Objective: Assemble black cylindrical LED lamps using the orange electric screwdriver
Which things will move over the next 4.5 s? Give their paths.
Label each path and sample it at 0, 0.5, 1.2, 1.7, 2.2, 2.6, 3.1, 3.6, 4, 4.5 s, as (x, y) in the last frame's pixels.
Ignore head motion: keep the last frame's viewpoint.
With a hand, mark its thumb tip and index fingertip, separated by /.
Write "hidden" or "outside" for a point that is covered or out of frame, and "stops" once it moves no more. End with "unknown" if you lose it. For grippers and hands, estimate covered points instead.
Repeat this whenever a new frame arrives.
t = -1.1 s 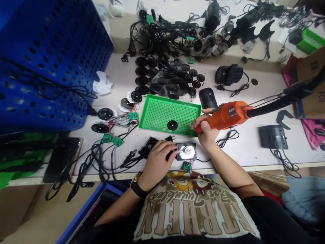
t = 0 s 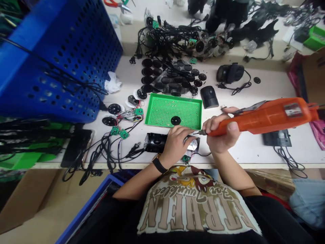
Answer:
orange electric screwdriver: (262, 118) (258, 132) (217, 130) (232, 131) (251, 133) (235, 135) (229, 132) (241, 127) (237, 126) (248, 122)
white LED module with wired circuit board: (192, 144) (191, 147) (189, 144) (189, 145) (189, 144) (194, 143) (193, 144) (179, 146) (183, 144) (194, 144)
left hand: (196, 137)/(194, 133) (188, 144)/(186, 143) (189, 153)/(187, 150) (187, 156)/(190, 150) (187, 154)/(189, 150) (193, 143)/(194, 139) (190, 144)/(192, 139) (178, 144)/(186, 136) (181, 147)/(183, 130) (197, 148)/(196, 139)
right hand: (231, 122)/(227, 114) (225, 136)/(220, 125) (191, 136)/(194, 131) unknown

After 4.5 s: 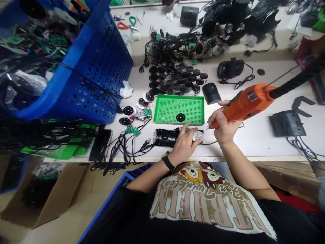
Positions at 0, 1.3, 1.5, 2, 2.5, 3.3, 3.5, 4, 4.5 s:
orange electric screwdriver: (243, 106) (270, 122) (268, 124) (266, 128) (268, 132) (222, 114) (220, 115) (241, 114) (272, 120)
black perforated disc: (180, 117) (193, 132) (193, 133) (194, 133) (194, 132) (193, 129) (193, 133) (193, 136) (197, 138)
left hand: (202, 140)/(199, 132) (193, 131)/(194, 127) (193, 131)/(194, 126) (194, 131)/(195, 126) (194, 131)/(195, 126) (197, 133)/(194, 120) (198, 138)/(197, 125) (195, 143)/(194, 133) (200, 144)/(198, 132)
right hand: (217, 112)/(220, 106) (234, 124)/(225, 122) (230, 126)/(223, 124) (226, 130)/(226, 117) (226, 132)/(226, 119) (196, 125)/(202, 122) (196, 127)/(202, 128) (207, 125)/(216, 114) (224, 122)/(230, 117)

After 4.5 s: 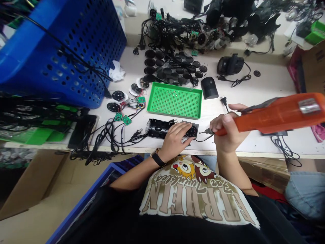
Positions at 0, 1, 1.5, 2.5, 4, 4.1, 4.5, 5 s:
orange electric screwdriver: (272, 115) (235, 134) (227, 134) (233, 93) (220, 84) stops
white LED module with wired circuit board: (191, 133) (190, 133) (190, 133) (190, 131) (229, 124) (234, 120) (222, 127) (200, 120)
black perforated disc: (191, 131) (190, 131) (190, 131) (190, 129) (232, 113) (233, 107) (220, 118) (204, 112)
black lamp housing with power cord: (159, 129) (159, 129) (159, 129) (159, 129) (159, 129) (160, 125) (166, 126) (162, 134)
left hand: (194, 138)/(193, 125) (193, 136)/(193, 126) (193, 136)/(193, 126) (191, 137)/(193, 120) (158, 136)/(142, 131) (161, 133)/(143, 125) (165, 128)/(148, 119) (161, 135)/(162, 130)
right hand: (224, 115)/(230, 110) (204, 125)/(213, 120) (200, 124)/(208, 122) (206, 106)/(224, 92) (220, 122)/(230, 120) (222, 118)/(228, 115) (210, 125)/(217, 123) (206, 124)/(210, 125)

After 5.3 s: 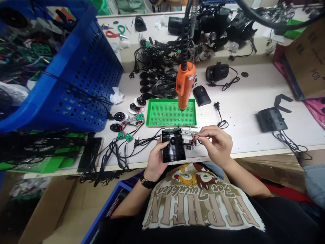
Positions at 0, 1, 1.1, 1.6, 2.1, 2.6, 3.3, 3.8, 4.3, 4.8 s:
white LED module with wired circuit board: (187, 137) (174, 135) (173, 136) (172, 137) (173, 137) (172, 137) (174, 138) stops
black lamp housing with power cord: (173, 146) (174, 138) (173, 138) (173, 140) (174, 140) (173, 139) (175, 141) (175, 137) stops
left hand: (169, 142)/(169, 137) (162, 125)/(172, 121) (161, 126)/(173, 123) (160, 128)/(172, 128) (162, 127)/(172, 127) (162, 126)/(173, 128) (163, 129)/(174, 128) (164, 126)/(175, 125) (172, 133)/(171, 123) (176, 136)/(169, 123)
right hand: (197, 136)/(198, 137) (180, 129)/(183, 130) (178, 130)/(180, 131) (176, 131)/(178, 132) (177, 131)/(179, 133) (177, 131)/(178, 132) (179, 132)/(180, 134) (178, 136)/(181, 133) (182, 137)/(182, 119) (178, 141)/(174, 127)

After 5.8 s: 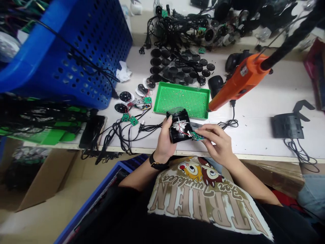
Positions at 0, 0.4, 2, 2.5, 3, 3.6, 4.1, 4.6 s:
white LED module with wired circuit board: (179, 126) (178, 128) (181, 129) (182, 127) (179, 126) (178, 123) (178, 124) (187, 130)
black lamp housing with power cord: (179, 126) (178, 126) (180, 127) (182, 126) (177, 125) (177, 122) (177, 122) (186, 127)
left hand: (172, 115)/(178, 113) (168, 115)/(177, 114) (188, 138)/(167, 109) (190, 137)/(165, 109) (190, 137)/(156, 111) (189, 131)/(155, 110) (187, 130)/(161, 107) (194, 138)/(172, 105)
right hand: (202, 138)/(193, 132) (194, 142)/(189, 140) (193, 137)/(187, 137) (203, 141)/(199, 135) (198, 135)/(191, 130) (196, 134)/(191, 131) (195, 137)/(185, 132) (200, 137)/(205, 133)

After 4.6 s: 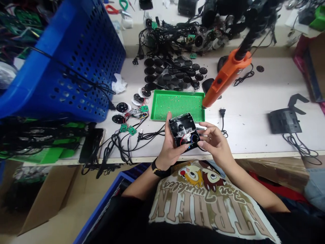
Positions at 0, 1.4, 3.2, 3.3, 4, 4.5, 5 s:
black lamp housing with power cord: (184, 133) (183, 135) (176, 134) stops
curved black housing cover: (208, 85) (208, 85) (184, 134) stops
left hand: (192, 144)/(169, 113) (185, 136)/(170, 116) (167, 137)/(166, 116) (168, 137)/(166, 116) (172, 138)/(167, 115) (185, 141)/(167, 115) (188, 143)/(170, 118)
right hand: (199, 142)/(203, 137) (215, 131)/(219, 116) (189, 148)/(198, 122) (189, 148)/(197, 122) (191, 149)/(202, 123) (191, 149)/(197, 123) (192, 149)/(197, 122)

